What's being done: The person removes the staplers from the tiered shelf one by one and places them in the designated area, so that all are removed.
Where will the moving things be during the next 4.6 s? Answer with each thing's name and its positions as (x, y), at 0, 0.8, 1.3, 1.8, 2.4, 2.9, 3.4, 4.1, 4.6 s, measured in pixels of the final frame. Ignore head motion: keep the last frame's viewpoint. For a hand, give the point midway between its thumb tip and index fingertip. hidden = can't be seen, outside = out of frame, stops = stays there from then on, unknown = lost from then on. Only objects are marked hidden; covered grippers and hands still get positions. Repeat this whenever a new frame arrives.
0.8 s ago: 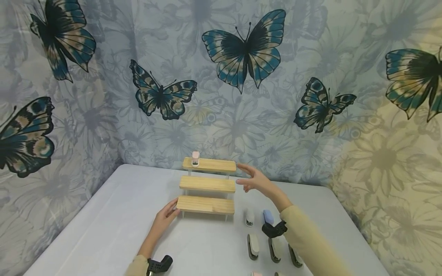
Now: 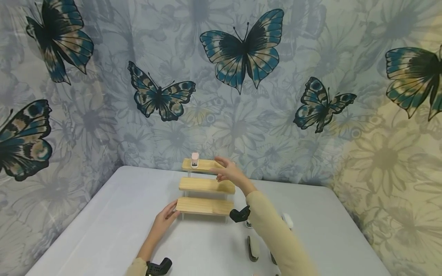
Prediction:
small pink stapler: (195, 159) (195, 159) (195, 158) (196, 158) (198, 160) (203, 165) (216, 179) (249, 202) (262, 214)
right hand: (219, 164) (205, 159) (203, 156) (200, 156) (203, 159) (208, 165) (221, 179) (256, 201) (268, 214)

